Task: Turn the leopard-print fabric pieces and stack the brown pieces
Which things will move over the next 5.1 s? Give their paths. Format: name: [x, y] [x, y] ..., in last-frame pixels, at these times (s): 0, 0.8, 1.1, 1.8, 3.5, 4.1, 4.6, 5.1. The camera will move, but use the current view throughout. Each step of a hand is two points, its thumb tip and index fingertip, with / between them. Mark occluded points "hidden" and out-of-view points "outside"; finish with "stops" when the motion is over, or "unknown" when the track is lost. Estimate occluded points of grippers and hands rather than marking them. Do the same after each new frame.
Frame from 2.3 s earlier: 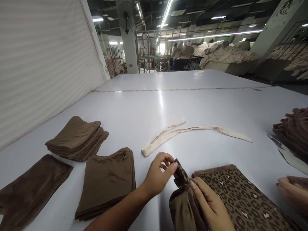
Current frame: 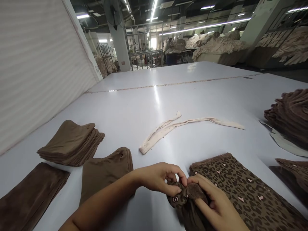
brown fabric piece with leopard-print reverse: [190, 204] [176, 193] [183, 187] [177, 201] [178, 193] [191, 178] [176, 184] [193, 183]
left hand: [178, 194]/[187, 191] [175, 167]/[172, 164] [176, 184]/[186, 178] [170, 172]/[179, 175] [179, 175]/[177, 172] [154, 163]/[155, 165] [171, 178]/[169, 174] [176, 182]/[175, 180]

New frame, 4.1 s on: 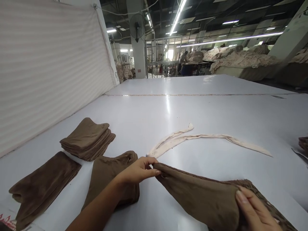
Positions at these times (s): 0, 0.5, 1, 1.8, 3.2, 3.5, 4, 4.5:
brown fabric piece with leopard-print reverse: [202, 197] [184, 198] [203, 204] [182, 199] [173, 205] [177, 206] [176, 207] [171, 211]
left hand: [164, 172]/[164, 174] [181, 191]/[178, 187] [184, 197]/[183, 196] [175, 167]/[173, 176] [177, 176]/[172, 182] [182, 186]/[180, 183] [182, 184]/[183, 188] [182, 183]/[181, 193]

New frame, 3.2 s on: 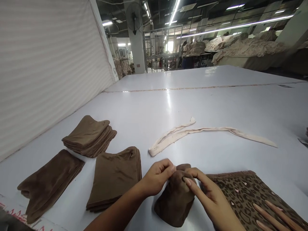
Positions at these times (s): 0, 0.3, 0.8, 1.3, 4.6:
brown fabric piece with leopard-print reverse: [176, 198] [179, 198] [179, 200] [174, 203] [179, 176]
left hand: [179, 169]/[174, 176] [185, 179]/[183, 176] [184, 178]/[186, 181] [185, 176]/[183, 186] [180, 170]/[186, 153]
right hand: [187, 178]/[184, 177] [189, 181]/[191, 179] [186, 186]/[185, 187] [183, 188]/[190, 204] [188, 173]/[187, 173]

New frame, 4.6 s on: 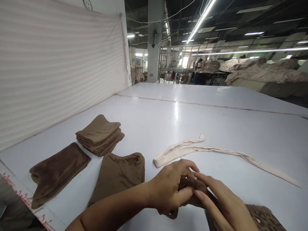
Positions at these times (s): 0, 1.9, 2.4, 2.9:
brown fabric piece with leopard-print reverse: [193, 194] [132, 168] [121, 179] [117, 177]
left hand: [192, 188]/[199, 172] [132, 155]/[136, 153] [140, 155]/[140, 150] [128, 169]/[127, 152]

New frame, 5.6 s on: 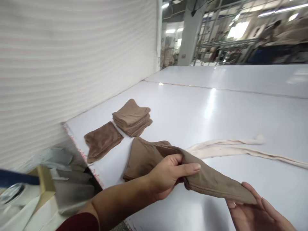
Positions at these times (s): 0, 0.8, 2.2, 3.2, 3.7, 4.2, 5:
brown fabric piece with leopard-print reverse: [205, 176] hidden hidden hidden hidden hidden [149, 155]

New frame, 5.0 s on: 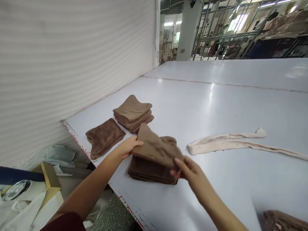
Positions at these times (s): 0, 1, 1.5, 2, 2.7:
brown fabric piece with leopard-print reverse: [155, 150] [151, 159] [147, 156] stops
left hand: [147, 143]/[148, 138] [142, 155]/[135, 147] unknown
right hand: [175, 157]/[177, 163] [168, 159]/[170, 154] [165, 169]/[170, 149] outside outside

